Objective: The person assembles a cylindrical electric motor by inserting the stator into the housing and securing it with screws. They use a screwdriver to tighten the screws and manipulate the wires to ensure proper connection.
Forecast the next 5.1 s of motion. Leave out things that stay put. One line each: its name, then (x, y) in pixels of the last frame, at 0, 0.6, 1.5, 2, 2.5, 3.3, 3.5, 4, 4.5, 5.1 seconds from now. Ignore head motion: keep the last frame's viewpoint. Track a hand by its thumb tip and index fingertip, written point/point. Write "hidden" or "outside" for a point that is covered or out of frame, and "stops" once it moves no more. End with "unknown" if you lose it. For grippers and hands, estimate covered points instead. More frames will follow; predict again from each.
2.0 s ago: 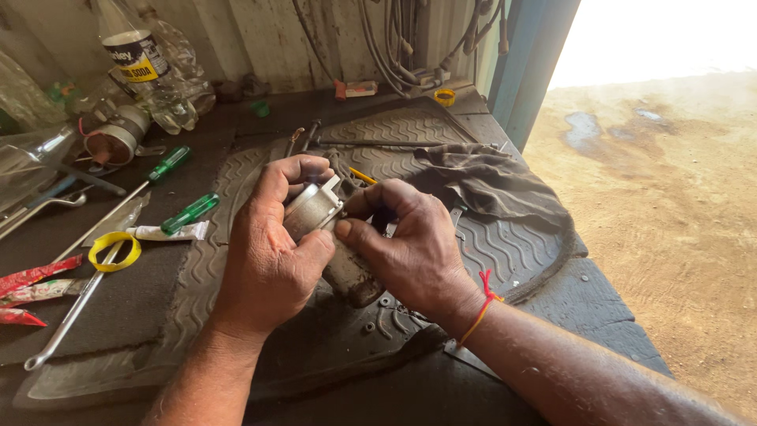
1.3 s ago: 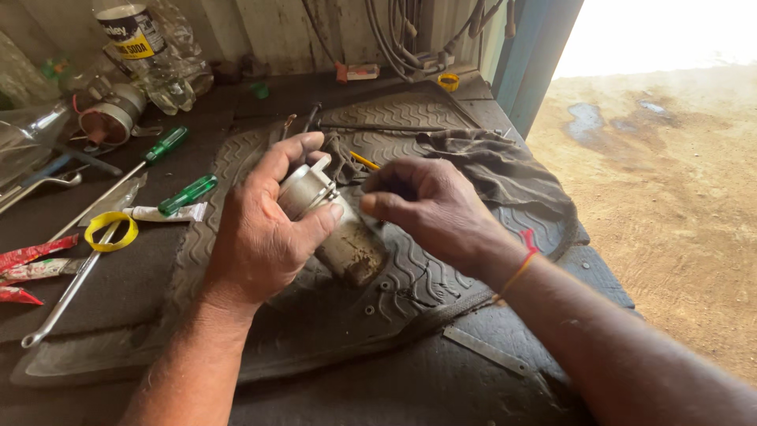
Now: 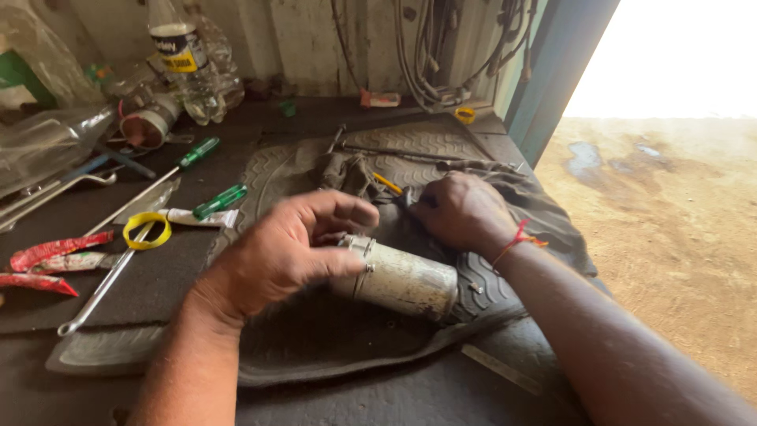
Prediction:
cylindrical metal motor with wires: (394, 279) (381, 295) stops
green detachable screwdriver handle: (220, 201) (220, 201) (266, 154) (285, 165) (310, 169) (332, 198) (331, 200) (336, 208) (342, 207) (502, 61)
yellow-sleeved screwdriver shaft: (388, 183) (384, 179) (405, 136) (370, 180) (393, 186) (391, 199) (390, 201) (392, 211) (442, 216) (510, 223)
left hand: (358, 261)/(375, 220) (207, 168)/(189, 158) (249, 141)/(249, 141) (272, 148)/(263, 149) (301, 155)/(291, 150) (339, 191)/(340, 194) (338, 187)/(340, 197) (343, 197)/(347, 206) (342, 194)/(344, 171) (367, 354)/(287, 272)
right hand: (413, 209)/(429, 209) (418, 203)/(423, 205) (414, 172)/(418, 160) (390, 200)/(387, 177) (393, 202)/(402, 192) (394, 213)/(405, 213) (392, 214)/(403, 210) (390, 221)/(403, 218) (373, 228)/(376, 197) (506, 120)/(528, 98)

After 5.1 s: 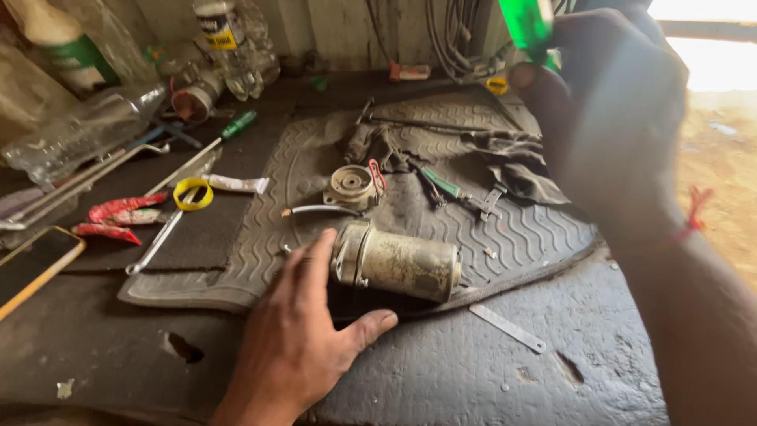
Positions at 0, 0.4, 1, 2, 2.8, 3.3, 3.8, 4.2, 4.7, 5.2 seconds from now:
cylindrical metal motor with wires: (396, 263) (411, 244) (427, 226) (423, 231) (424, 235) (423, 235) (424, 236) (424, 229) (425, 229) (406, 248)
green detachable screwdriver handle: (529, 24) (635, 319) (575, 308) (569, 303) (583, 285) (577, 287) (569, 290) (554, 268) (540, 247) (530, 264)
yellow-sleeved screwdriver shaft: (521, 187) (562, 190) (479, 258) (475, 256) (484, 252) (486, 251) (478, 252) (468, 261) (474, 213) (463, 201)
left hand: (389, 307)/(320, 230) (400, 261)/(371, 188) (439, 252)/(402, 182) (432, 247)/(405, 187) (436, 265)/(400, 181) (434, 273)/(402, 178) (435, 274)/(403, 179) (430, 271)/(404, 178) (428, 262)/(404, 185) (399, 287)/(383, 186)
right hand: (534, 86)/(558, 63) (617, 297)/(598, 265) (546, 316)/(536, 277) (543, 312)/(535, 276) (553, 296)/(563, 272) (551, 290)/(552, 278) (546, 298)/(539, 263) (541, 302)/(533, 291) (529, 264)/(520, 228) (501, 294)/(501, 229)

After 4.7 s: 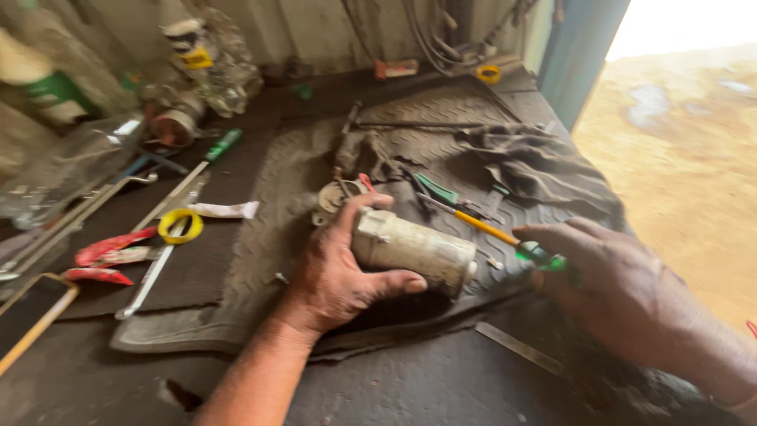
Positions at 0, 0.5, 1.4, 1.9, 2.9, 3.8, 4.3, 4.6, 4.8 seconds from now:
cylindrical metal motor with wires: (414, 250) (395, 272) (395, 281) (395, 281) (395, 281) (395, 282) (415, 258) stops
green detachable screwdriver handle: (544, 257) (530, 283) (535, 275) (532, 277) (542, 281) stops
yellow-sleeved screwdriver shaft: (471, 220) (455, 212) (460, 215) (457, 216) hidden (461, 221) stops
long steel screwdriver with green handle: (201, 167) (201, 167) (197, 162) (151, 123) (369, 187) (570, 352) (559, 302) (554, 292) (554, 292)
translucent plastic scrap: (184, 193) (184, 193) (188, 181) (138, 152) (327, 199) (262, 223) stops
yellow plastic ring: (180, 225) (180, 225) (174, 210) (176, 219) stops
left hand: (421, 286)/(388, 202) (393, 315)/(365, 206) (156, 203)/(157, 198) (127, 173)/(114, 175) (298, 191)/(295, 179) (371, 320)/(355, 214) (421, 280)/(372, 195) (422, 272)/(374, 196) (424, 272)/(379, 196)
right hand: (534, 275)/(521, 234) (504, 314)/(498, 241) (509, 316)/(507, 240) (509, 308)/(501, 242) (449, 213)/(445, 157) (668, 406)/(655, 352) (635, 358)/(629, 314) (630, 349)/(623, 304) (627, 345)/(621, 303)

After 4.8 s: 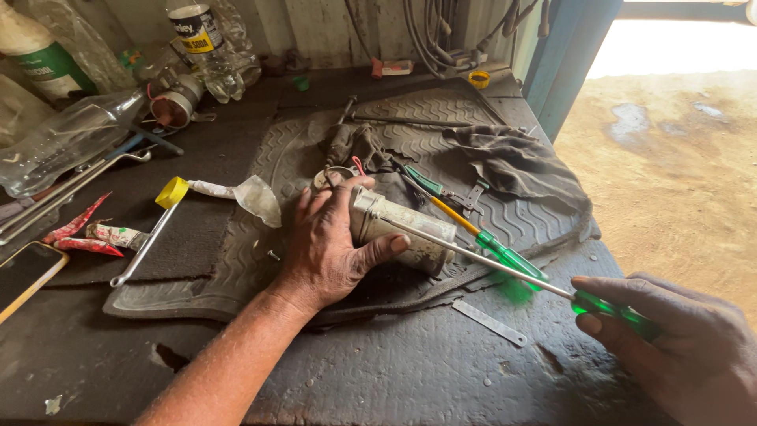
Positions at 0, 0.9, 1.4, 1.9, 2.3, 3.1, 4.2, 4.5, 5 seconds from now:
long steel screwdriver with green handle: (524, 277) (526, 270) (540, 264) (556, 252) (544, 266) (555, 270) (556, 252) (547, 262) (549, 255)
left hand: (406, 246)/(367, 177) (406, 240)/(368, 182) (410, 246)/(368, 176) (404, 272)/(368, 174) stops
right hand: (583, 321)/(580, 285) (581, 311)/(579, 276) (598, 306)/(601, 271) (613, 297)/(619, 265) (624, 300)/(614, 276) (618, 304)/(605, 266) (613, 294)/(619, 259) (604, 312)/(608, 268) (603, 291)/(614, 268)

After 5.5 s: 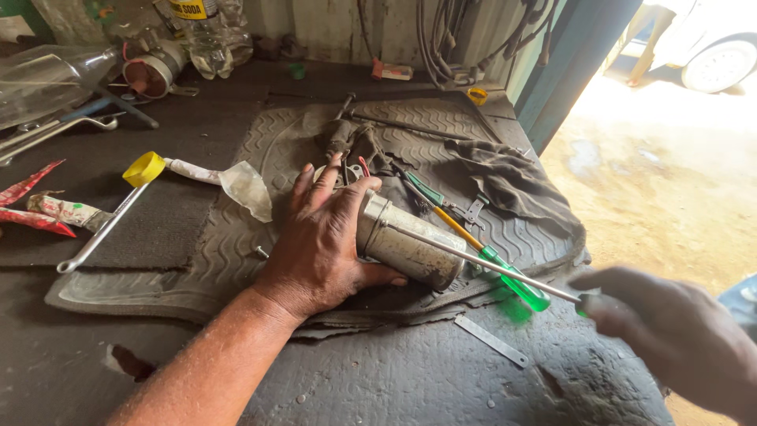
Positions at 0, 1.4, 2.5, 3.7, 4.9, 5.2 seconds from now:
right hand: (593, 316)/(606, 300) (594, 317)/(597, 302) (596, 313)/(600, 296) (584, 314)/(594, 282) (583, 314)/(580, 291) (584, 319)/(587, 297)

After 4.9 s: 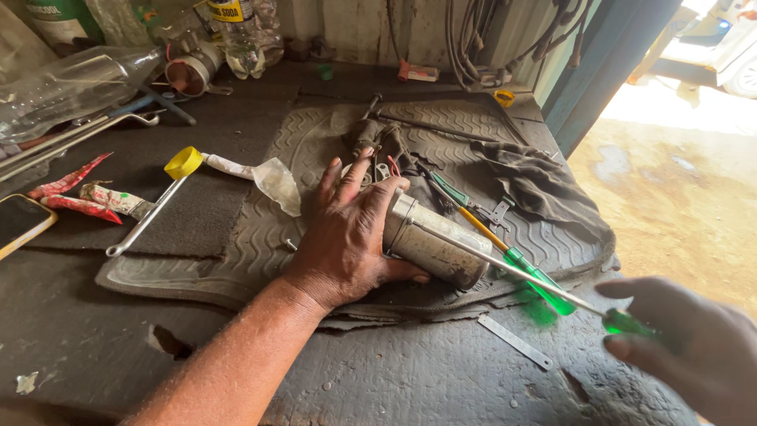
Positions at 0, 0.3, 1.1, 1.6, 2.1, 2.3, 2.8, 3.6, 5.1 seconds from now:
cylindrical metal motor with wires: (436, 241) (434, 240) (418, 258) (408, 263) (419, 246) (428, 249) (428, 262) (439, 262) (446, 232)
long steel screwdriver with green handle: (550, 289) (553, 290) (535, 233) (569, 269) stops
left hand: (429, 282)/(401, 174) (427, 281)/(400, 175) (414, 291)/(390, 212) (375, 241)/(370, 169) (302, 161)/(343, 168) (361, 204)/(356, 191) (334, 183)/(337, 221) (451, 172)/(484, 205) (300, 88)/(297, 109)
right hand: (606, 324)/(603, 300) (607, 328)/(609, 307) (550, 255)/(550, 226) (416, 313)/(433, 251) (441, 282)/(438, 215) (445, 288)/(443, 220) (435, 307)/(436, 215) (434, 312)/(430, 224) (432, 272)/(463, 210)

